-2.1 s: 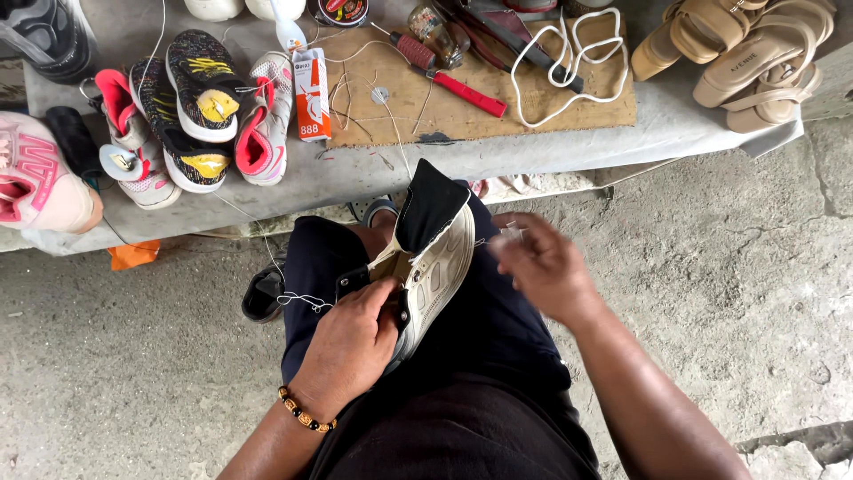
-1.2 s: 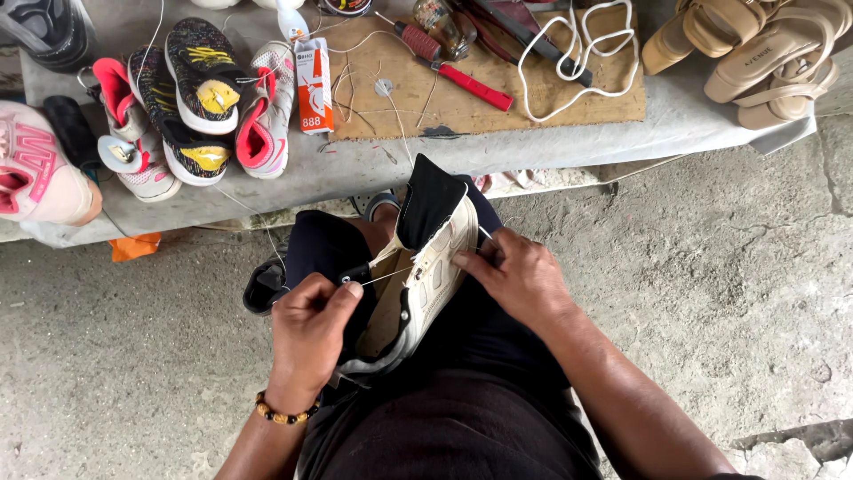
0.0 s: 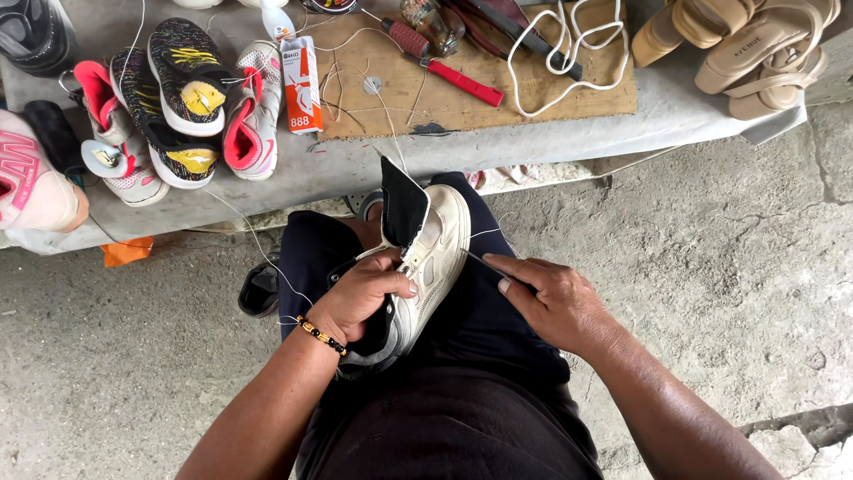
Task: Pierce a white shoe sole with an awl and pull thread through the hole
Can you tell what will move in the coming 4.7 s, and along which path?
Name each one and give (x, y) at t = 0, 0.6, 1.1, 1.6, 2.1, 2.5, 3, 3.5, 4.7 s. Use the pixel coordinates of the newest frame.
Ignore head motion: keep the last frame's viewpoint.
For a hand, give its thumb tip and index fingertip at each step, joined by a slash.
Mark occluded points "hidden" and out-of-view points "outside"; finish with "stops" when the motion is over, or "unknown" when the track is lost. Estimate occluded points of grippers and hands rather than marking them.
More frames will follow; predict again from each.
dark-handled stitching awl: (497, 269) (472, 254) (483, 253) (493, 252) (491, 251) (485, 252) hidden hidden (487, 247)
thin white stitching thread: (293, 289) (292, 287) (292, 287) (292, 287) (361, 277) (307, 271) (317, 274) (320, 279) (318, 289)
left hand: (418, 291)/(425, 266) (422, 290)/(423, 272) (425, 291)/(419, 275) (371, 325)/(344, 301) (321, 299)/(324, 296) (389, 293)/(403, 278) (423, 265)/(427, 261) (425, 268)/(428, 256) (410, 263)/(420, 248)
right hand: (506, 276)/(485, 252) (510, 260)/(479, 252) (483, 258)/(457, 250) (507, 256)/(481, 248) (504, 258)/(484, 244) (500, 252)/(486, 243) (461, 251)/(479, 255) (463, 256)/(505, 262) (494, 251)/(484, 241)

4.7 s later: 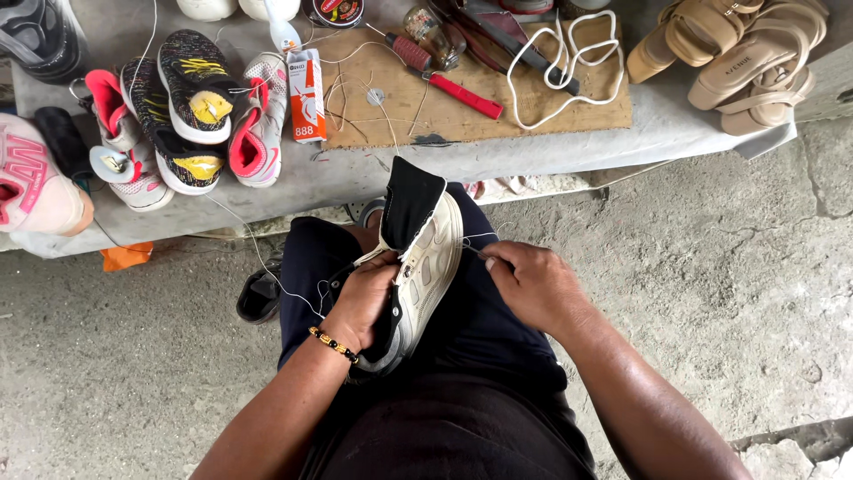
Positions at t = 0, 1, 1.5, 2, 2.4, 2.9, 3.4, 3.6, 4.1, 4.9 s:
dark-handled stitching awl: (485, 256) (474, 251) (487, 247) (487, 254) (633, 265) (489, 245) (483, 245) (474, 251) (469, 256) (491, 269)
thin white stitching thread: (317, 296) (334, 298) (473, 242) (475, 246) (526, 212) (318, 265) (318, 265) (317, 265) (367, 294) (294, 280)
left hand: (409, 271)/(418, 256) (287, 322)/(312, 300) (377, 302)/(391, 278) (387, 302)/(399, 270) (373, 306)/(366, 316) (373, 302)/(378, 286) (386, 302)/(396, 286) (378, 308)/(387, 285) (340, 309)/(300, 344) (415, 289)/(417, 278)
right hand: (492, 260)/(482, 250) (450, 269)/(484, 273) (497, 247)/(481, 240) (501, 257)/(487, 250) (679, 217)/(655, 184) (479, 251)/(477, 227) (481, 243)/(481, 228) (438, 265)/(480, 256) (437, 262)/(481, 266) (494, 276)/(479, 245)

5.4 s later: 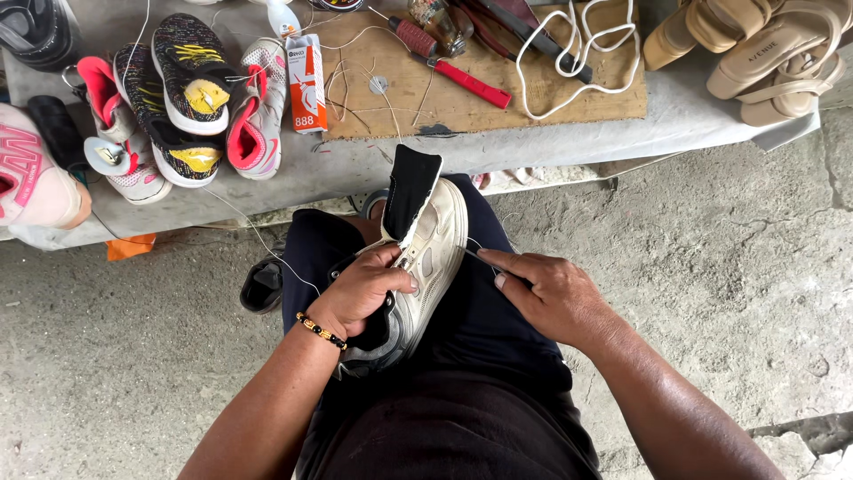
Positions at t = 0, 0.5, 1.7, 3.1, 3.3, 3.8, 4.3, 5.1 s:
dark-handled stitching awl: (494, 265) (474, 254) (486, 254) (489, 250) (519, 284) (485, 255) (492, 242) (509, 253)
thin white stitching thread: (296, 276) (296, 276) (348, 306) (314, 306) (315, 311) (487, 239) (356, 300) (375, 289)
left hand: (420, 286)/(424, 268) (423, 289)/(428, 266) (342, 335)/(331, 281) (430, 265)/(432, 252) (434, 273)/(437, 253) (392, 315)/(412, 273) (338, 317)/(333, 318) (340, 310)/(328, 332)
right hand: (503, 272)/(478, 246) (508, 261)/(475, 248) (501, 263)/(480, 249) (451, 273)/(491, 260) (497, 235)/(495, 255) (449, 266)/(487, 266) (504, 252)/(489, 242) (519, 263)/(506, 263)

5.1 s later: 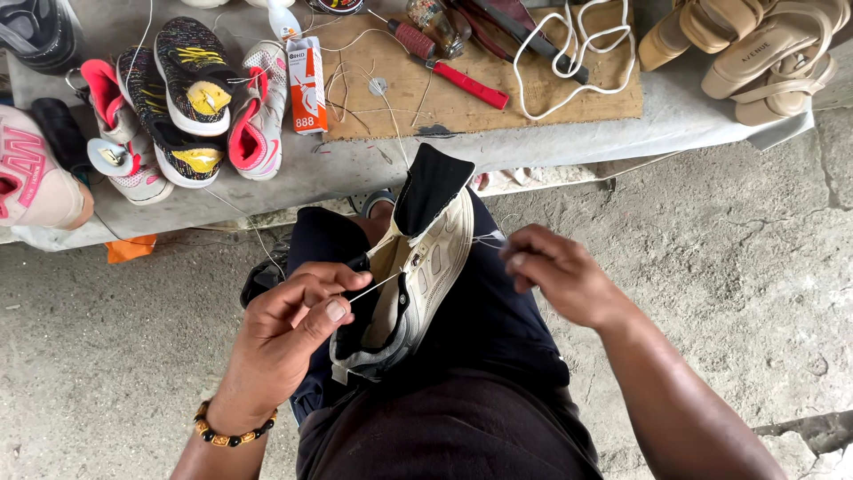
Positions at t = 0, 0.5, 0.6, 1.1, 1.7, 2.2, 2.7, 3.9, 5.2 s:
dark-handled stitching awl: (507, 252) (651, 261) (565, 255) (527, 279) (478, 250) (520, 260) (492, 268) (478, 267) (482, 254)
thin white stitching thread: (375, 287) (537, 236) (512, 233) (487, 246) (367, 308) (509, 229) (488, 246) (488, 246) (362, 307)
left hand: (340, 307)/(328, 329) (382, 311)/(392, 290) (382, 308)/(397, 280) (386, 311)/(399, 277) (350, 326)/(319, 365) (416, 265)/(422, 267) (419, 279)/(423, 268) (420, 286)/(425, 270) (336, 324)/(343, 314)
right hand: (517, 261)/(503, 262) (718, 197)/(744, 121) (547, 245)/(539, 209) (520, 229)/(503, 233) (443, 257)/(490, 263) (533, 242)/(522, 225) (505, 276)/(486, 249) (486, 262)/(460, 250) (495, 261)/(476, 249)

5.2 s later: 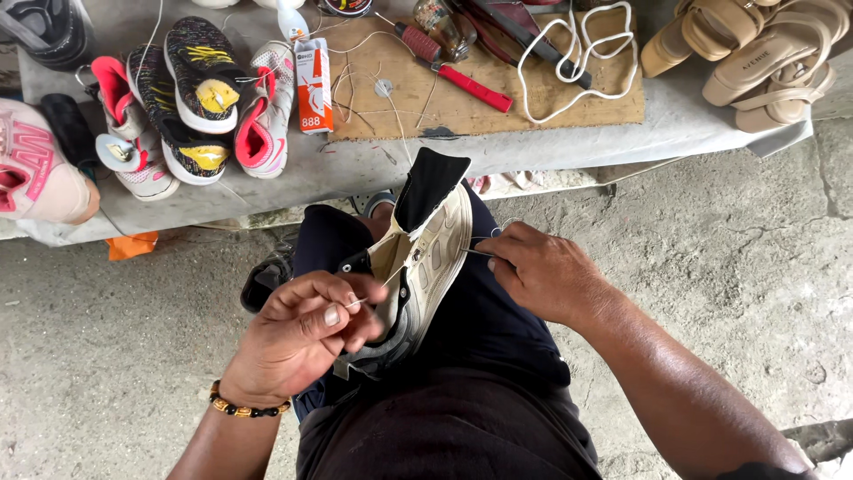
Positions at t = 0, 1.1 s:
white sneaker with black tongue: (418, 267) (416, 285)
thin white stitching thread: (367, 300) (313, 284)
left hand: (340, 316)/(347, 306) (419, 254)/(433, 254)
right hand: (497, 260)/(478, 248) (452, 230)/(465, 234)

